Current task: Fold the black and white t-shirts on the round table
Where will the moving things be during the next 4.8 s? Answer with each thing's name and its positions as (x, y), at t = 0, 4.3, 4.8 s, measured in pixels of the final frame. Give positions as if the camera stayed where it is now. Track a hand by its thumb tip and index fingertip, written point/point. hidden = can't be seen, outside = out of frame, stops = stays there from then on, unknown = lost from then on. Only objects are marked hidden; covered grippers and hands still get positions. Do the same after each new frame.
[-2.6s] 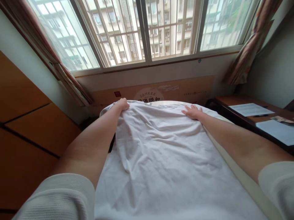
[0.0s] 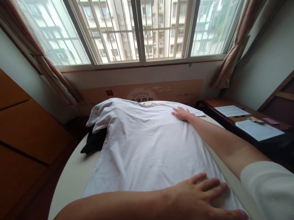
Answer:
white t-shirt: (154, 150) (153, 155) (153, 156)
left hand: outside/(241, 214) (106, 190)/(112, 170) outside/(116, 175)

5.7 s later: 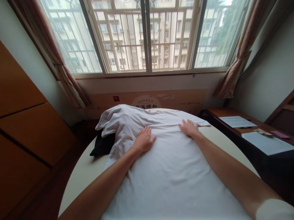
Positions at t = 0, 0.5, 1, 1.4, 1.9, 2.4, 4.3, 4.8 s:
white t-shirt: (165, 156) (165, 157) (160, 156) (164, 156) (161, 154) (156, 157) (169, 153) (159, 144)
right hand: (179, 124)/(183, 121) (199, 125)/(198, 124) (175, 123)/(173, 116) (187, 123)/(186, 122) (175, 112)/(173, 111) (159, 126)/(160, 118) (175, 130)/(176, 123) (183, 129)/(179, 124)

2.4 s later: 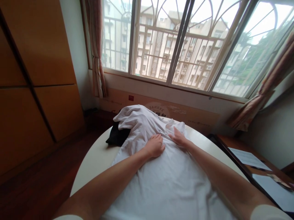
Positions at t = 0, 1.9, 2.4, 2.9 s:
white t-shirt: (161, 165) (174, 165) (168, 151) (167, 158)
right hand: (169, 135)/(172, 127) (186, 144)/(188, 138) (194, 145)/(190, 139) (193, 145)/(190, 139)

